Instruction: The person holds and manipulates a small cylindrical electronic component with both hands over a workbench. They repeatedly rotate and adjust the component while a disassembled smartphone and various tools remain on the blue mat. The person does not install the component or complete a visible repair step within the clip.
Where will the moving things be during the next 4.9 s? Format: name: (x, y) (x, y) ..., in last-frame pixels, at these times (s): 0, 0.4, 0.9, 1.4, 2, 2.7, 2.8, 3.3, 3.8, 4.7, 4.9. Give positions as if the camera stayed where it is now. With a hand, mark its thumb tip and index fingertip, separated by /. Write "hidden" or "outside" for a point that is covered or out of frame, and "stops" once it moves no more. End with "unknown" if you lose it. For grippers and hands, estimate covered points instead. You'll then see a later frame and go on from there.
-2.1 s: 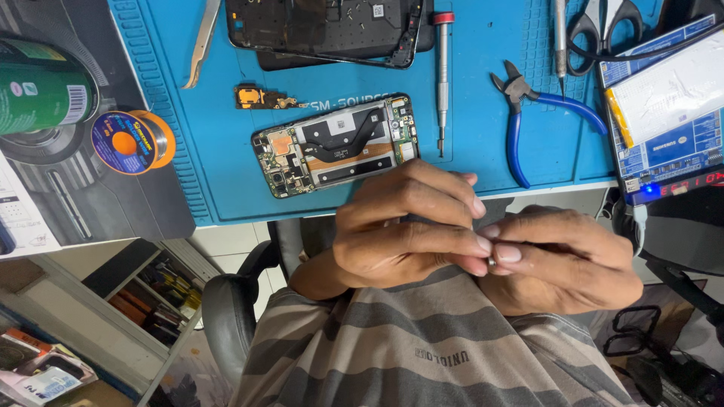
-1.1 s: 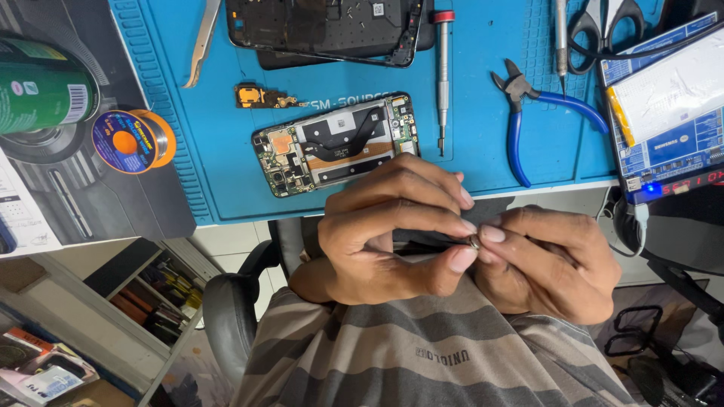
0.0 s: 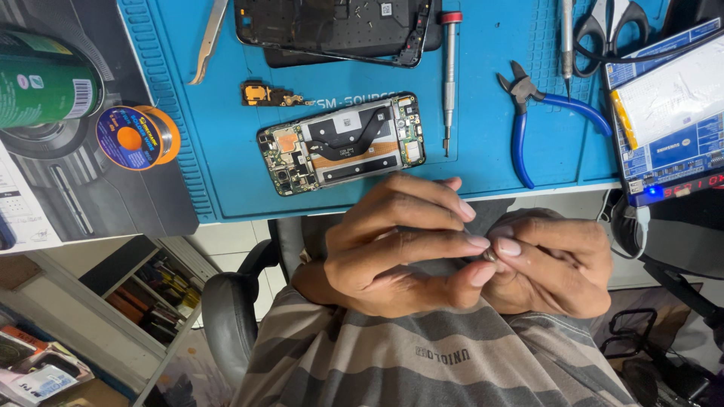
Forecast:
small metallic electronic component: (489, 254) (492, 257) (499, 262) (506, 265) (513, 267) (515, 267) (515, 267) (507, 267) (502, 265) (506, 260) (509, 258)
left hand: (496, 266)/(475, 237) (497, 265)/(481, 243) (503, 273)/(485, 252) (507, 277)/(492, 256) (511, 270)/(502, 267) (517, 236)/(513, 255) (522, 245)/(524, 260) (504, 275)/(491, 260) (508, 278)/(492, 254) (506, 276)/(496, 248) (510, 270)/(501, 244)
right hand: (480, 249)/(510, 232) (482, 261)/(504, 235) (480, 263)/(509, 233) (485, 266)/(516, 244) (483, 267)/(516, 239) (497, 254)/(515, 238) (498, 257)/(516, 240) (487, 269)/(513, 244) (490, 262)/(517, 244) (489, 258)/(529, 244) (503, 249)/(532, 241)

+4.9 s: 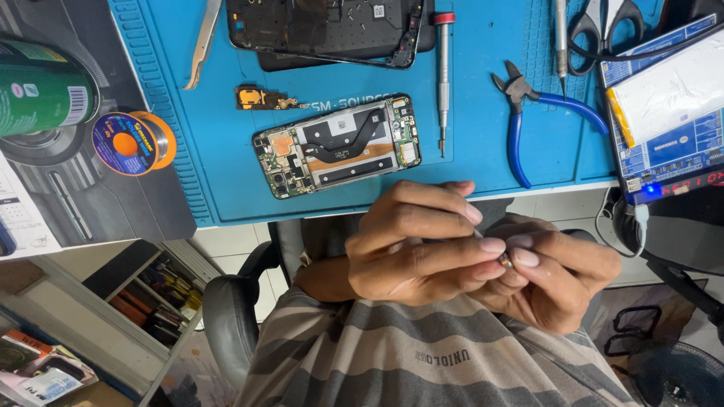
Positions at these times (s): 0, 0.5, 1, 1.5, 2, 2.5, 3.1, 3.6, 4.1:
small metallic electronic component: (506, 260) (507, 257) (501, 249) (499, 235) (489, 243) (497, 252) (498, 250) (491, 248) (490, 240)
left hand: (507, 271)/(497, 246) (498, 257)/(498, 268) (491, 252)/(490, 249) (498, 254)/(485, 232) (485, 261)/(472, 228) (488, 267)/(486, 238) (489, 263)/(487, 236) (484, 259)/(479, 243) (480, 246)/(480, 233)
right hand: (501, 250)/(529, 242) (509, 248)/(537, 238) (510, 235)/(524, 233) (516, 230)/(521, 218) (507, 228)/(516, 208) (510, 222)/(516, 219) (513, 241)/(511, 224) (507, 245)/(501, 227) (506, 220)/(512, 220)

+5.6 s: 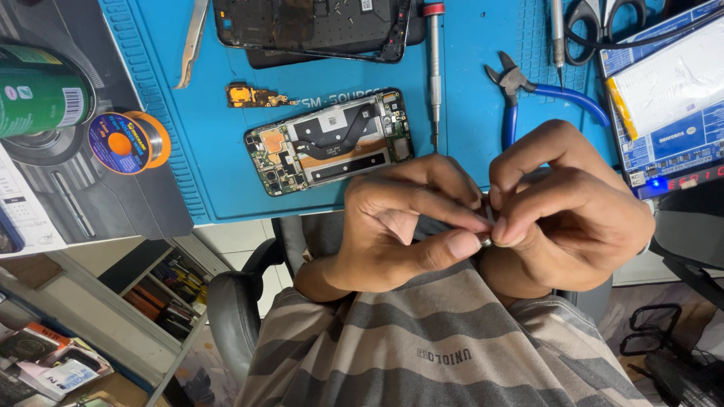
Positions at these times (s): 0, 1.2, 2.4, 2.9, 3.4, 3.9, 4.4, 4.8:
left hand: (472, 245)/(474, 232) (468, 244)/(468, 230) (468, 240)/(463, 227) (475, 258)/(469, 242) (474, 261)/(467, 244) (475, 261)/(468, 243) (471, 263)/(470, 236) (485, 261)/(471, 231)
right hand: (493, 226)/(502, 211) (484, 222)/(499, 213) (484, 217)/(494, 202) (488, 241)/(500, 222) (482, 238)/(501, 230) (483, 236)/(501, 223) (487, 240)/(502, 219) (509, 230)/(518, 219)

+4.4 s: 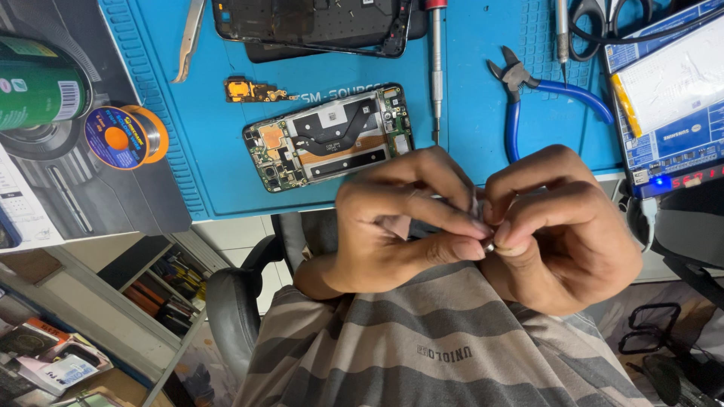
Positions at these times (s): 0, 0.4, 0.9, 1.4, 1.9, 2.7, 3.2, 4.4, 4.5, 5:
small metallic electronic component: (489, 244) (494, 239) (492, 234) (498, 238) (490, 229) (502, 242) hidden (482, 237) stops
left hand: (473, 260)/(472, 233) (487, 258)/(473, 227) (495, 245)/(474, 225) (494, 245)/(486, 236) (494, 241)/(472, 221) (485, 238)/(490, 236) (494, 244)/(486, 239) (487, 256)/(468, 242) (490, 254)/(469, 243) (488, 260)/(470, 241)
right hand: (489, 237)/(505, 216) (512, 227)/(520, 216) (522, 230)/(521, 192) (507, 221)/(513, 208) (502, 230)/(492, 221) (495, 240)/(518, 211) (492, 236)/(512, 202) (480, 242)/(486, 209) (475, 245)/(485, 212) (473, 239)/(488, 208)

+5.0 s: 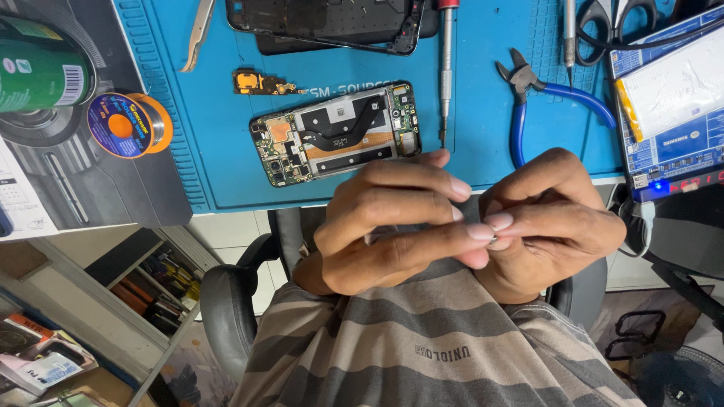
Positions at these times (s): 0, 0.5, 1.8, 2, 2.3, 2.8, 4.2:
small metallic electronic component: (494, 239) (494, 238) (490, 244) (482, 241) (479, 240) (473, 239) hidden
left hand: (498, 258)/(485, 238) (489, 221)/(485, 229) (490, 257)/(476, 241) (481, 229)/(478, 228) (481, 229)/(477, 237) (475, 238)/(465, 218) (491, 304)/(479, 284)
right hand: (484, 237)/(497, 207) (482, 237)/(501, 213) (485, 216)/(512, 220) (482, 206)/(505, 213) (473, 214)/(501, 227) (460, 247)/(488, 221) (491, 274)/(507, 255)

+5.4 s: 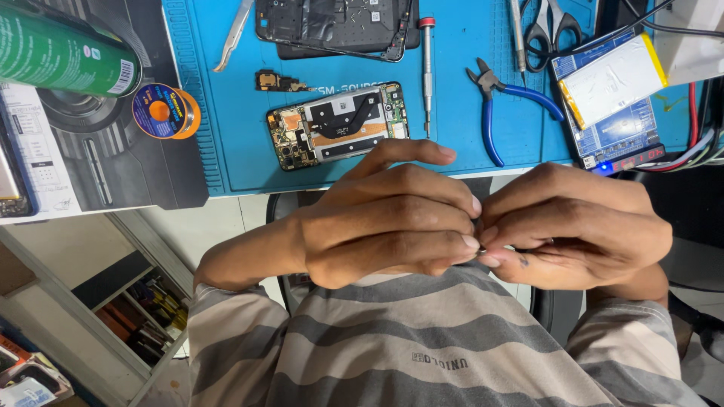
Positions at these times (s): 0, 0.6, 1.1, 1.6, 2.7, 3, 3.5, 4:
small metallic electronic component: (481, 250) (479, 257) (478, 264) (478, 264) (487, 252) (488, 258) (494, 263) (492, 249)
left hand: (467, 267)/(470, 239) (460, 254)/(473, 250) (466, 274)/(470, 246) (467, 271)/(462, 250) (473, 255)/(484, 232) (476, 256)/(478, 237) (472, 280)/(487, 252) (474, 266)/(474, 241)
right hand: (476, 246)/(492, 217) (478, 255)/(502, 227) (478, 272)/(496, 237) (480, 273)/(498, 240) (490, 262)/(506, 232) (484, 269)/(498, 238) (496, 272)/(518, 245) (486, 263)/(504, 230)

